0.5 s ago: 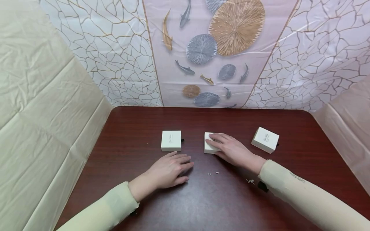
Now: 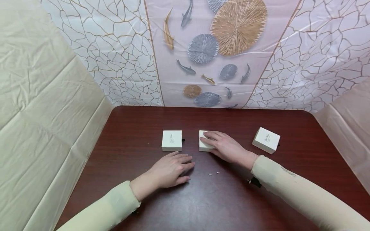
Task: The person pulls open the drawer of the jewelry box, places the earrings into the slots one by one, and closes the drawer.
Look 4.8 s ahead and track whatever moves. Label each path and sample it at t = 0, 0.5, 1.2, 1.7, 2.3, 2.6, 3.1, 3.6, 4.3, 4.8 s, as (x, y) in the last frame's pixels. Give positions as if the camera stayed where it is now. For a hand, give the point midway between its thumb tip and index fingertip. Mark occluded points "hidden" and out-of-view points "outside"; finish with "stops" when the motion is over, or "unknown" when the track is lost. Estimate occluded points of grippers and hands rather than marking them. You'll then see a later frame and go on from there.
left hand: (196, 170) (196, 170) (207, 155) (214, 145) stops
right hand: (209, 144) (206, 144) (220, 140) (230, 140) (225, 140) (224, 140) (222, 141) (222, 141) (223, 141) (227, 141)

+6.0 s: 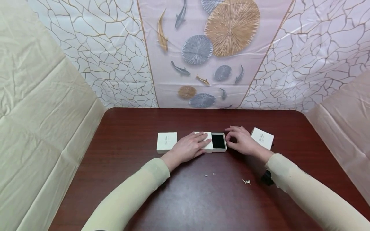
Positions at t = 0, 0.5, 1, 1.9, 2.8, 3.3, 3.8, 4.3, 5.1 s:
small stud earring: (206, 175) (206, 175) (206, 175) (206, 175) (205, 176) (205, 176) (210, 171) (218, 158) (221, 142)
right hand: (231, 142) (231, 145) (223, 160) (212, 176) (208, 175) (209, 174) (216, 168) (223, 156) (226, 141)

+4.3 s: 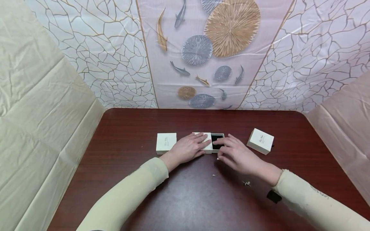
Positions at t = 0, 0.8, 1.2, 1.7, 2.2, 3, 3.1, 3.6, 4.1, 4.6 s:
small stud earring: (218, 159) (221, 143) (222, 140) (221, 139) (219, 140) stops
right hand: (222, 157) (226, 142) (226, 138) (225, 137) (223, 138) (222, 139) (222, 139) (223, 138) (222, 139) (224, 141)

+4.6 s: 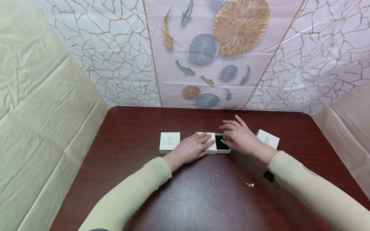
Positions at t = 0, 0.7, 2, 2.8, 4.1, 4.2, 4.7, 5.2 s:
small stud earring: (217, 176) (217, 176) (216, 176) hidden (225, 148) (224, 148) stops
right hand: (228, 142) (228, 163) (220, 175) (221, 172) (229, 147) stops

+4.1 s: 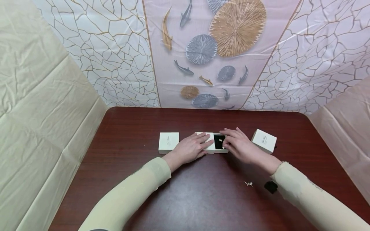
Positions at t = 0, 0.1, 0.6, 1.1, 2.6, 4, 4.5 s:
right hand: (228, 146) (228, 146) (226, 144) (226, 144) (226, 145) (233, 139) (235, 140)

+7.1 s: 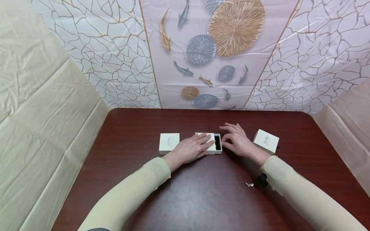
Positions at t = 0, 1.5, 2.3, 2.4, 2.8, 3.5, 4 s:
right hand: (226, 144) (220, 144) (229, 142) (232, 142) (249, 140) (264, 143) (264, 143)

